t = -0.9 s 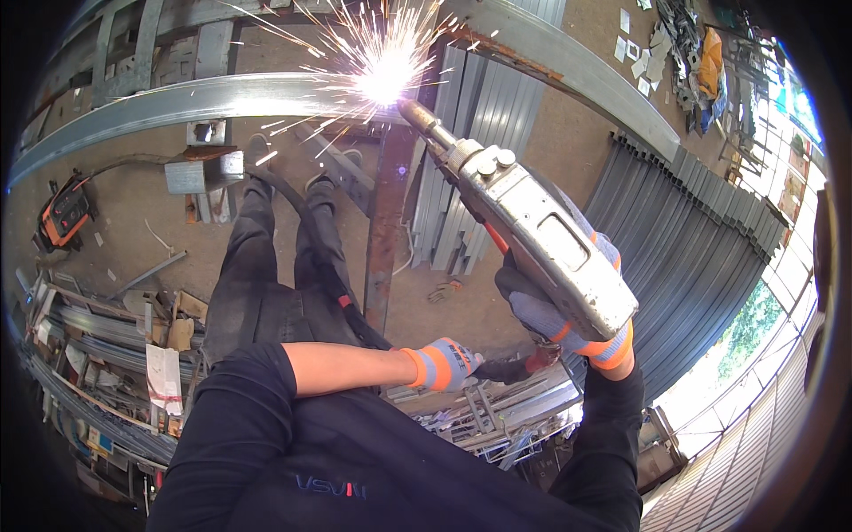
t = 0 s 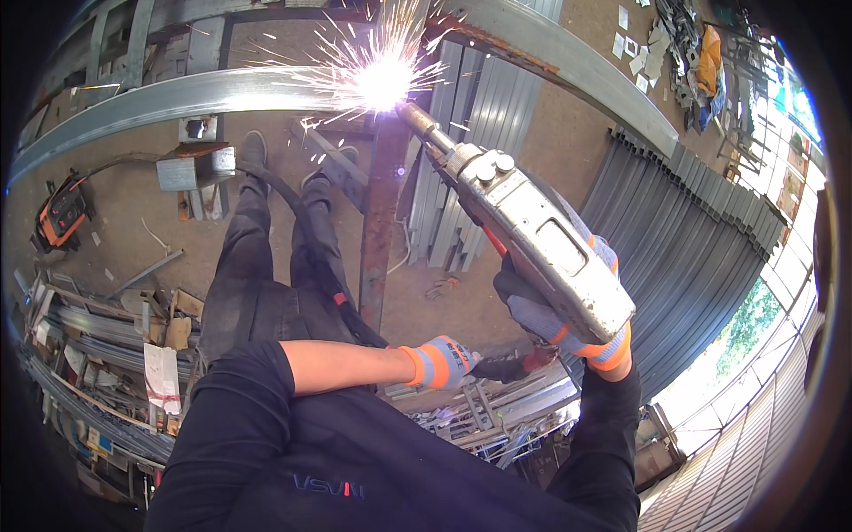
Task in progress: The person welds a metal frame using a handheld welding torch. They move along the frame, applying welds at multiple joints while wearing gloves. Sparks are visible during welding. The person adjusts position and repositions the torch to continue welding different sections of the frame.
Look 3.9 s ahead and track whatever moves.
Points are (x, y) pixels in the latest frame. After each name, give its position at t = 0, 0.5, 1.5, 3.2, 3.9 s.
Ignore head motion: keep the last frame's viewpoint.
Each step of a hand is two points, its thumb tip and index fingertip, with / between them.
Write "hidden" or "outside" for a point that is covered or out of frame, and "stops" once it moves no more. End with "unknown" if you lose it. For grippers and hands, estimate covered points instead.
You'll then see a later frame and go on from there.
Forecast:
silver handheld welding torch: (535, 239) (535, 245) (538, 256) outside hidden
black welding cable: (362, 327) (361, 328) (364, 331) (116, 344) (37, 350)
left hand: (454, 373)/(463, 362) (454, 374)/(462, 363) (460, 377)/(461, 364) (268, 398)/(282, 346) (55, 358)/(32, 326)
right hand: (499, 313)/(507, 230) (508, 304)/(509, 237) (512, 311)/(515, 241) (276, 494)/(286, 527) unknown

